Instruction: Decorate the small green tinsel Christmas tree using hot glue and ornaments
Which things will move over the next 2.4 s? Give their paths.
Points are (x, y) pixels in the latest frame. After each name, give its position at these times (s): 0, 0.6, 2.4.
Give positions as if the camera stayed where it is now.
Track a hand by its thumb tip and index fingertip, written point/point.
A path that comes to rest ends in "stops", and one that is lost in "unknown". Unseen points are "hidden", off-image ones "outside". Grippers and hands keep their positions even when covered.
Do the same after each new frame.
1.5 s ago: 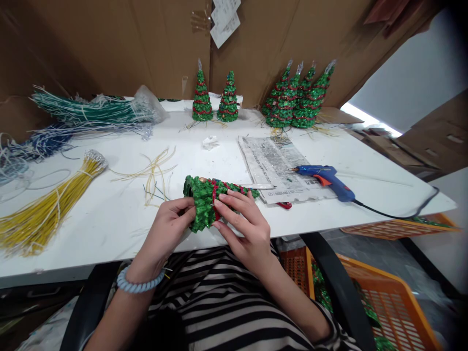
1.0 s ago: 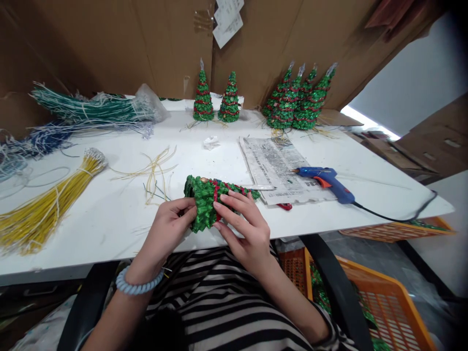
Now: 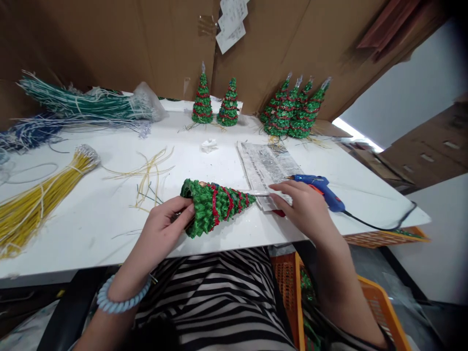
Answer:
small green Christmas tree with red garland: (212, 205) (215, 204) (188, 217)
white-handled craft knife: (264, 192) (261, 173) hidden
left hand: (195, 207)/(192, 221) (210, 219)/(195, 182) (198, 239)/(178, 192)
right hand: (271, 193)/(268, 188) (267, 176)/(265, 179) unknown

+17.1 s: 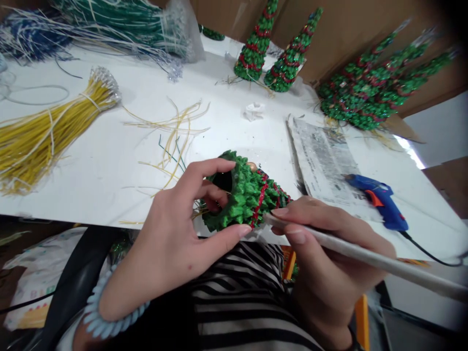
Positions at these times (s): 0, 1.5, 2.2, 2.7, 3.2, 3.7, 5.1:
white-handled craft knife: (366, 256) (365, 253) (364, 256) (363, 256) (357, 264) (357, 264) (339, 284)
left hand: (243, 223)/(238, 167) (246, 230)/(237, 172) (248, 232)/(239, 171) (247, 232)/(237, 172) (247, 230)/(240, 173) (248, 230)/(239, 171) (244, 227)/(237, 170)
right hand: (282, 230)/(277, 221) (286, 235)/(275, 221) (282, 233)/(271, 222) (284, 234)/(272, 223) (279, 239)/(272, 226) (279, 235)/(280, 220) (284, 246)/(269, 232)

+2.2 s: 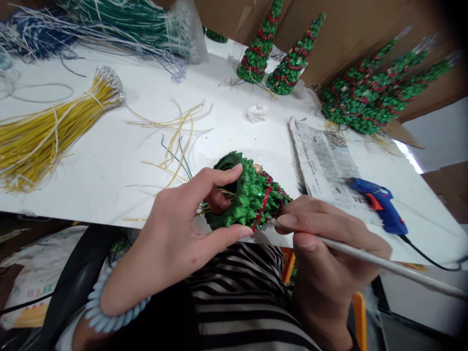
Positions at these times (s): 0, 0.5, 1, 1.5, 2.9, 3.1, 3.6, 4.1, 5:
white-handled craft knife: (369, 258) (368, 258) (362, 266) (363, 266) (344, 286) (356, 273) (368, 234) (363, 246) (310, 290)
right hand: (286, 234)/(276, 224) (288, 235)/(276, 225) (284, 240)/(277, 227) (284, 237)/(286, 222) (288, 247)/(273, 234) (288, 242)/(275, 229) (286, 223)/(273, 226) (278, 227)/(266, 228) (259, 237)/(250, 232)

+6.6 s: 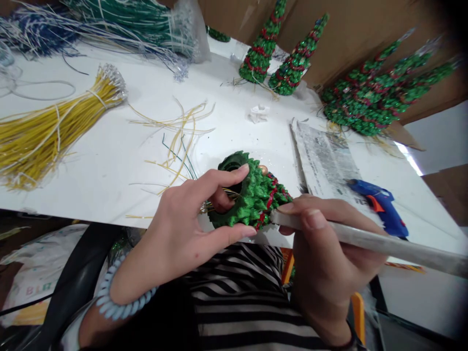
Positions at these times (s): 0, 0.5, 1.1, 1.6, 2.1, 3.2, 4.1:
small green Christmas tree with red garland: (257, 194) (255, 192) (253, 188) (266, 185) (277, 193) (265, 186) (250, 191)
white-handled craft knife: (369, 241) (373, 227) (375, 234) (389, 244) (326, 227) (291, 219) (294, 225)
left hand: (257, 232)/(249, 170) (253, 225)/(247, 170) (259, 205)/(273, 203) (259, 206)/(272, 212) (255, 214)/(268, 215) (261, 199)/(268, 207) (191, 145)/(183, 163)
right hand: (301, 210)/(279, 215) (305, 200)/(288, 207) (319, 208)/(295, 211) (338, 204)/(311, 205) (300, 189)/(305, 160) (275, 192)/(271, 161) (276, 197)/(272, 171)

